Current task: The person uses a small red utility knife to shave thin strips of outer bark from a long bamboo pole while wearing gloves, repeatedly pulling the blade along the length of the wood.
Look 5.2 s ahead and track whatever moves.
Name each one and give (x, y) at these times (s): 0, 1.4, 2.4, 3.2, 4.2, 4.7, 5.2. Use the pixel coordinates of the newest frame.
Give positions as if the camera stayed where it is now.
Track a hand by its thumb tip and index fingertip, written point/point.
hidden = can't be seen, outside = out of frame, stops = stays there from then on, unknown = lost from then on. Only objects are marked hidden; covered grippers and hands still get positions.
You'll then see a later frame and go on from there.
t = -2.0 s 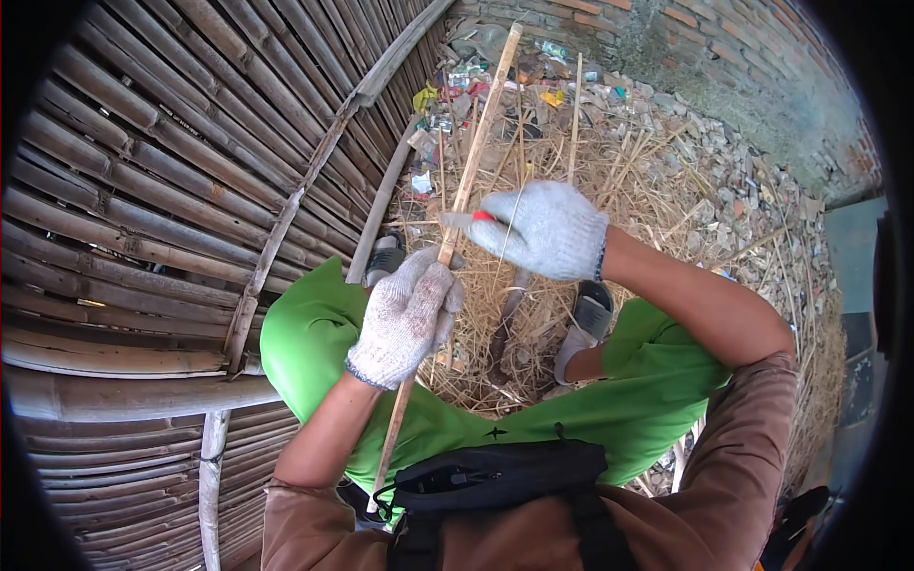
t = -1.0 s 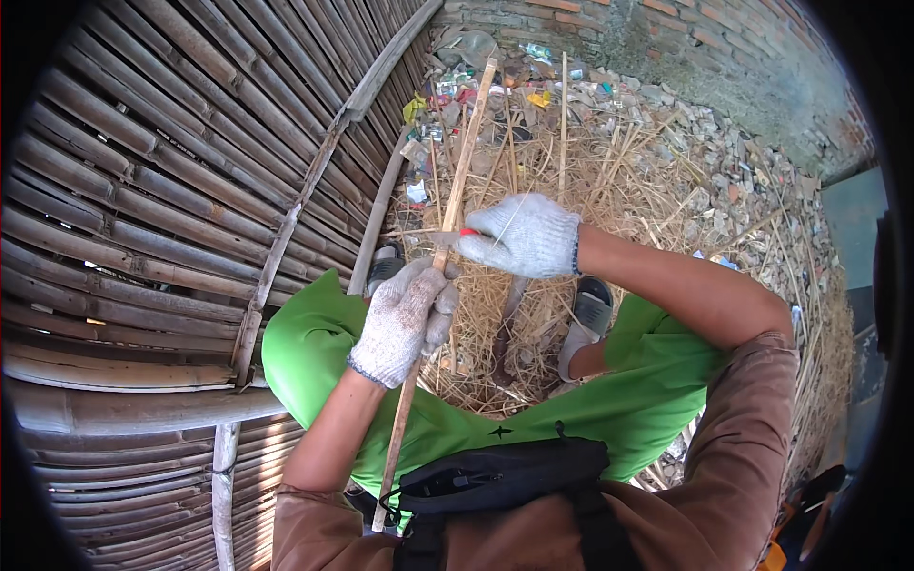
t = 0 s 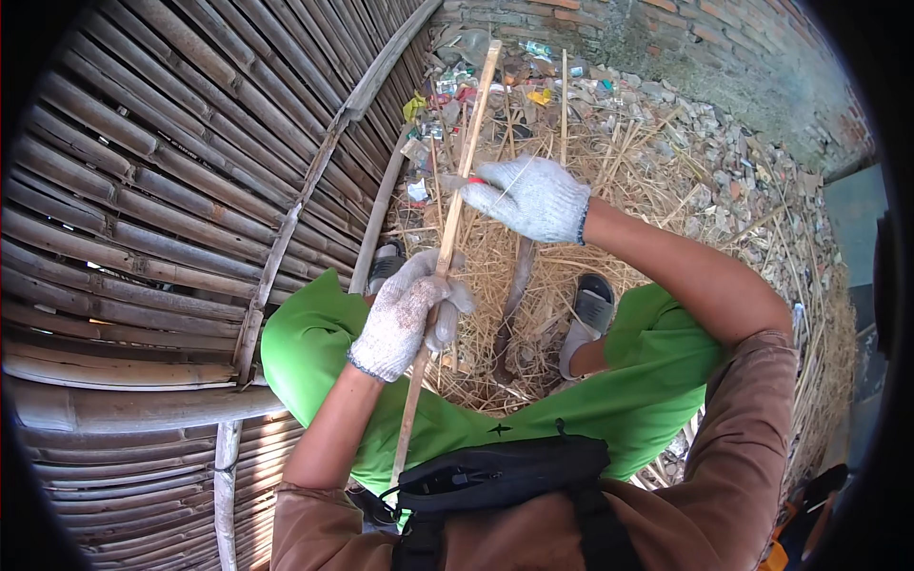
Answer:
long thin bamboo strip: (441, 271) (440, 285) (423, 275) (423, 276) (431, 285) (420, 285) (424, 291)
small red utility knife: (476, 180) (487, 173) (527, 145) (532, 177) (506, 129) (458, 213) (474, 192)
left hand: (440, 271)/(458, 267) (446, 288)/(460, 289) (428, 280)/(437, 265) (432, 268)/(441, 262) (440, 280)/(451, 290) stops
right hand: (466, 199)/(486, 193) (481, 181)/(522, 190) (521, 159)/(557, 160) (532, 210)/(546, 176) (492, 137)/(524, 147) (455, 218)/(496, 211) (469, 199)/(505, 196)

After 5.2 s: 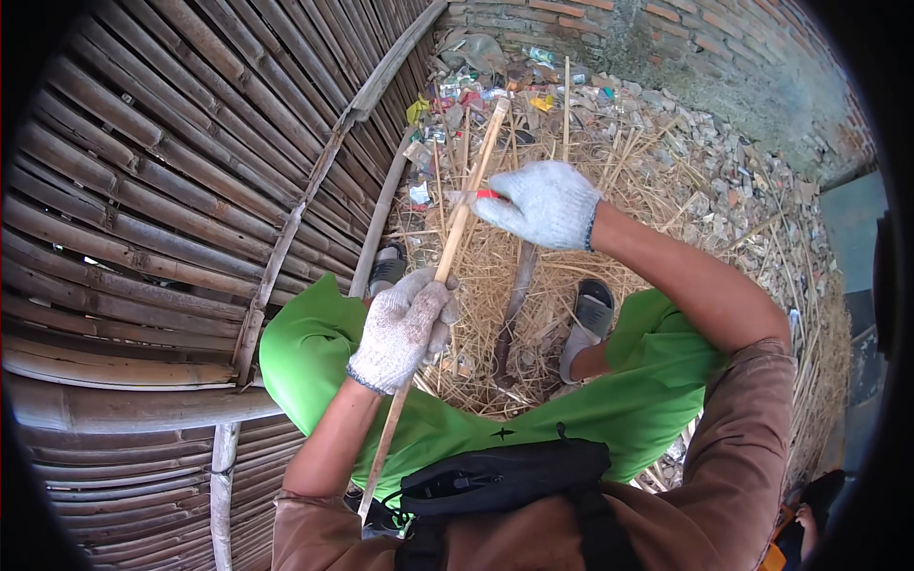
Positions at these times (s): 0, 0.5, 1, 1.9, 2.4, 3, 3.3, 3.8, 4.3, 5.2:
long thin bamboo strip: (434, 293) (441, 292) (443, 291) (433, 303) (428, 298) (435, 297) (434, 302) (434, 301) (434, 300) (433, 321)
small red utility knife: (484, 194) (517, 150) (529, 142) (466, 225) (472, 229) (511, 152) (462, 272) (520, 134) (515, 137) (481, 188)
left hand: (442, 286)/(456, 290) (442, 298)/(455, 303) (445, 299)/(456, 307) (417, 274)/(454, 261) (422, 284)/(445, 256) (432, 301)/(452, 268) (437, 300)/(449, 263) (429, 316)/(449, 285) (444, 295)/(451, 291) (434, 288)/(454, 278)
right hand: (480, 201)/(513, 200) (509, 163)/(536, 164) (518, 152)/(545, 154) (469, 232)/(499, 226) (467, 244)/(499, 237) (498, 164)/(533, 171) (459, 275)/(491, 266) (507, 144)/(533, 147) (505, 148)/(534, 148) (473, 205)/(491, 199)

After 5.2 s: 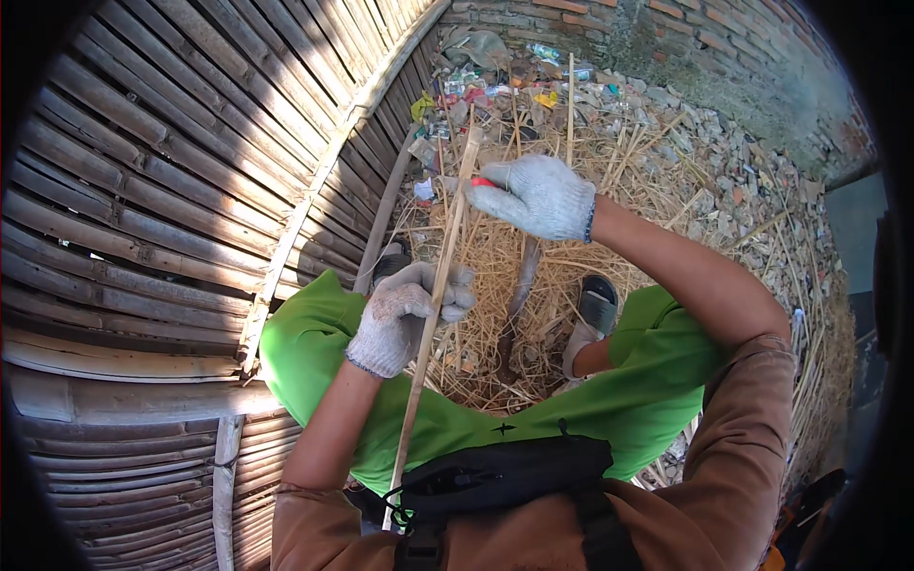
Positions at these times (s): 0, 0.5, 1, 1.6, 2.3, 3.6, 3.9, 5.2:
long thin bamboo strip: (433, 314) (429, 322) (426, 323) (437, 327) (428, 336) (430, 347) (422, 351) (412, 369)
small red utility knife: (481, 183) (481, 169) (621, 127) (500, 218) (523, 153) (487, 218) (491, 188) (646, 77)
left hand: (434, 281)/(454, 272) (449, 269)/(457, 265) (440, 271)/(452, 266) (458, 276)/(455, 258) (440, 283)/(451, 275) (451, 279)/(466, 273) (452, 289)/(464, 285) (435, 300)/(453, 294)
right hand: (473, 199)/(492, 194) (473, 182)/(499, 175) (607, 115)/(616, 114) (494, 239)/(523, 228) (519, 161)/(540, 164) (474, 237)/(505, 228) (498, 165)/(536, 175) (624, 68)/(642, 95)

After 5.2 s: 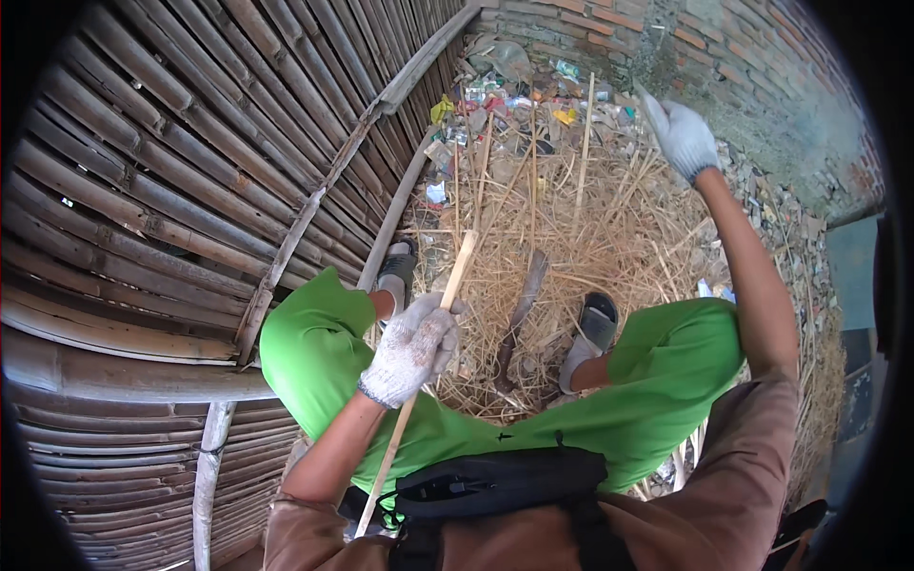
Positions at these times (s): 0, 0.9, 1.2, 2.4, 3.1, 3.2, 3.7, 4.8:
long thin bamboo strip: (418, 371) (429, 369) (425, 363) (477, 316) (458, 299) (457, 296) (461, 305) (457, 286)
small red utility knife: (657, 106) (575, 147) (517, 206) (592, 127) (499, 226) (492, 246) (588, 113) (495, 229)
left hand: (446, 305)/(461, 301) (457, 305)/(470, 302) (442, 292)/(457, 293) (483, 319)/(494, 311) (451, 298)/(475, 303) (450, 297)/(476, 304) (447, 311)/(471, 329) (441, 294)/(475, 320)
right hand: (638, 96)/(651, 122) (556, 147)/(590, 178) (505, 213)/(534, 216) (565, 135)/(561, 130) (493, 245)/(511, 236) (486, 265)/(506, 254) (568, 124)/(589, 136) (486, 246)/(512, 242)

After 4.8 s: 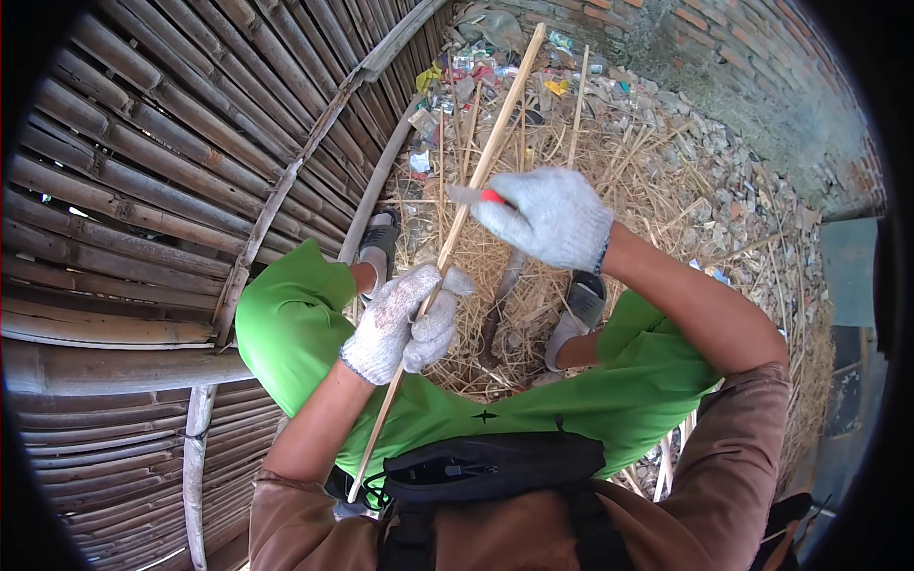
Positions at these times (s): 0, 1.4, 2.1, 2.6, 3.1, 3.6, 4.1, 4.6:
small red utility knife: (490, 196) (485, 226) (478, 230) (547, 111) (576, 95) (642, 104) (475, 235) (513, 166)
left hand: (427, 265)/(464, 294) (444, 285)/(464, 293) (435, 274)/(459, 296) (426, 293)/(448, 318) (437, 289)/(456, 314) (435, 287)/(457, 299) (444, 268)/(468, 262) (428, 275)/(458, 282)
right hand: (479, 214)/(508, 211) (475, 242)/(510, 236) (473, 253)/(496, 237) (537, 116)/(556, 123) (562, 100)/(576, 108) (625, 103)/(632, 108) (470, 254)/(496, 242) (498, 181)/(533, 180)

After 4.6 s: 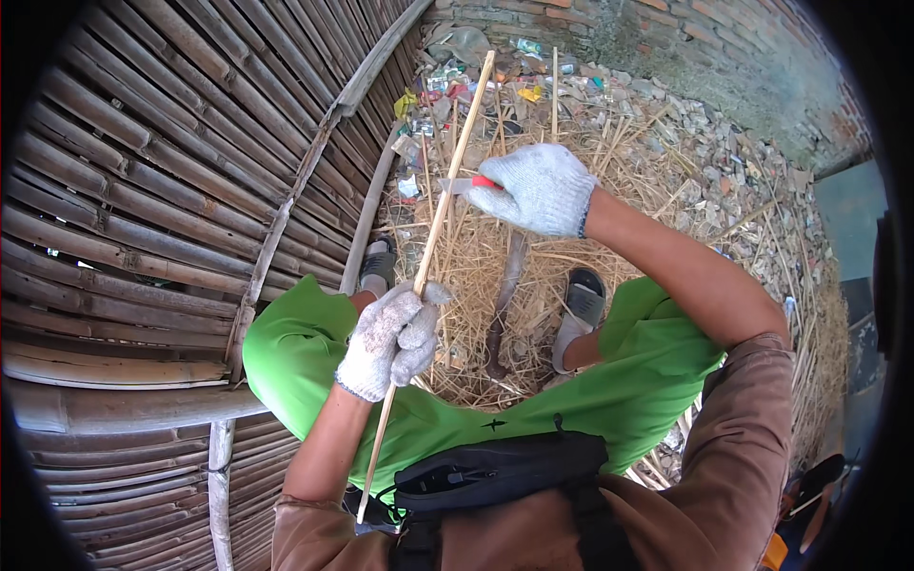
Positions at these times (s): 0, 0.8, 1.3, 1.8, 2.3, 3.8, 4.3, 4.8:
long thin bamboo strip: (421, 278) (433, 289) (418, 305) (434, 271) (432, 276) (432, 273) (434, 281) (439, 294)
small red utility knife: (483, 181) (541, 97) (694, 104) (477, 200) (473, 206) (469, 200) (486, 168) (544, 91)
left hand: (413, 295)/(443, 298) (426, 301)/(447, 310) (411, 323)/(432, 329) (431, 277)/(453, 278) (430, 295)/(451, 298) (428, 285)/(447, 284) (428, 311)/(447, 309) (421, 336)/(439, 339)
right hand: (469, 198)/(505, 191) (523, 103)/(546, 105) (675, 88)/(685, 101) (467, 215)/(501, 213) (466, 226)/(497, 212) (457, 215)/(495, 212) (470, 188)/(508, 185) (531, 101)/(550, 103)

